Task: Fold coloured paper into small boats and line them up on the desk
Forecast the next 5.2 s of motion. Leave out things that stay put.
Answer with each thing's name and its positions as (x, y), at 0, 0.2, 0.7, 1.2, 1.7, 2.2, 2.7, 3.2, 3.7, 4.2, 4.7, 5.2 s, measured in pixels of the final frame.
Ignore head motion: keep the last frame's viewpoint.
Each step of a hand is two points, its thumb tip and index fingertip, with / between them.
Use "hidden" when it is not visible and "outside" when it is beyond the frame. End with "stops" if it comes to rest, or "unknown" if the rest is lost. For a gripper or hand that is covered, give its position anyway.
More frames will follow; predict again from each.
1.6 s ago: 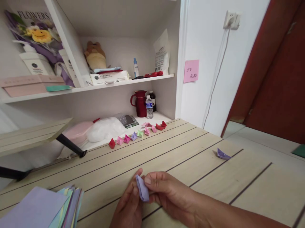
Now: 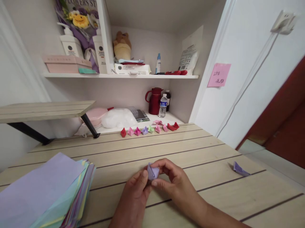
folded lavender paper boat: (152, 172) (153, 173) (155, 172) (151, 173) (143, 171) (153, 176) (151, 172) (148, 176) (151, 168) (151, 172) (152, 174) (152, 179)
left hand: (149, 170)/(156, 167) (148, 169)/(155, 166) (136, 165)/(138, 160) (151, 172)/(151, 178) (140, 165)/(142, 182) (149, 171)/(147, 189) (152, 174)/(150, 183) unknown
right hand: (152, 181)/(152, 169) (152, 178)/(154, 172) (155, 174)/(159, 172) (156, 167)/(156, 177) (157, 164)/(150, 170) (151, 187)/(154, 187) (150, 181)/(157, 186) (152, 188)/(152, 191) (150, 177)/(155, 182) (150, 178)/(156, 187) (153, 186)/(149, 165) (155, 180)/(150, 171)

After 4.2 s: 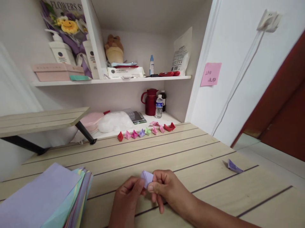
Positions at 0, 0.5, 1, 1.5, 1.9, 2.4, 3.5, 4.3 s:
folded lavender paper boat: (147, 178) (148, 179) (149, 184) (148, 181) (150, 172) (148, 178) stops
left hand: (145, 179)/(144, 192) (145, 181)/(146, 179) (147, 183)/(148, 183) (145, 180)/(141, 177) (138, 176)/(142, 180) (138, 175)/(144, 181) (147, 180)/(149, 181) (146, 181)/(148, 180)
right hand: (146, 185)/(152, 192) (149, 192)/(146, 171) (152, 185)/(147, 176) (152, 182)/(152, 182) (153, 173)/(155, 173) (153, 175)/(152, 177) (153, 185)/(146, 169) (154, 184)/(148, 169)

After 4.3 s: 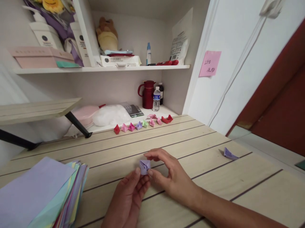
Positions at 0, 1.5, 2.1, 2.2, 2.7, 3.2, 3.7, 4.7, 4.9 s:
folded lavender paper boat: (144, 167) (144, 169) (144, 169) (144, 170) (146, 173) (146, 173) (152, 181) (153, 185) (153, 184)
left hand: (143, 170)/(145, 169) (145, 171)/(146, 173) (144, 171)/(145, 174) (145, 171)/(145, 173) (146, 171)/(145, 176) (146, 170)/(145, 175) (148, 176)/(149, 168) (148, 177)/(148, 177) (147, 176)/(148, 176)
right hand: (152, 172)/(145, 158) (156, 169)/(148, 170) (153, 169)/(147, 169) (154, 169)/(147, 170) (154, 172)/(150, 173) (153, 172)/(150, 173) (153, 176)/(151, 179) (153, 178)/(152, 182) (153, 178)/(152, 182)

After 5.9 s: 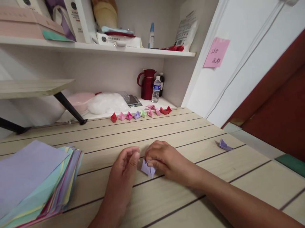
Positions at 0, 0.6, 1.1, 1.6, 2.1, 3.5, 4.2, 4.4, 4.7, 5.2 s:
folded lavender paper boat: (148, 168) (148, 166) (146, 163) (149, 163) (148, 164) (145, 157) (147, 157) (146, 158) (146, 159) (147, 163)
left hand: (140, 153)/(139, 150) (145, 158)/(144, 161) (141, 154)/(140, 156) (146, 160)/(139, 150) (145, 161)/(145, 164) (140, 158)/(139, 163) (142, 158)/(141, 161) (141, 157)/(138, 154) (144, 158)/(142, 157) (143, 158)/(144, 161)
right hand: (147, 163)/(148, 167) (146, 161)/(147, 165) (150, 160)/(147, 163) (149, 157)/(148, 162) (147, 156)/(147, 162) (147, 151)/(149, 154) (148, 151)/(150, 154) (148, 151)/(149, 155) (147, 152)/(149, 156) (145, 156)/(146, 160)

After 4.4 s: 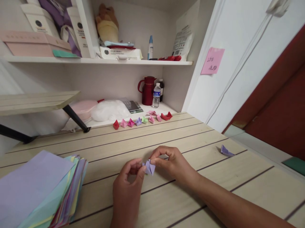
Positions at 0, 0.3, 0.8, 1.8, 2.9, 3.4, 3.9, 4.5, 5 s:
folded lavender paper boat: (149, 167) (149, 168) (150, 172) (149, 173) (143, 165) (147, 171) (145, 165) (148, 160) (146, 163)
left hand: (145, 166)/(142, 162) (147, 167)/(146, 166) (147, 167)/(147, 170) (142, 168)/(144, 172) (139, 163)/(139, 164) (144, 165)/(146, 169) (130, 159)/(130, 153) (138, 167)/(140, 165) (140, 168)/(141, 164)
right hand: (151, 160)/(152, 164) (150, 161)/(152, 164) (148, 165)/(149, 169) (149, 163)/(150, 167) (146, 182)/(141, 156) (144, 176)/(151, 170) (147, 169)/(145, 153) (152, 163)/(148, 156) (152, 165)/(146, 159)

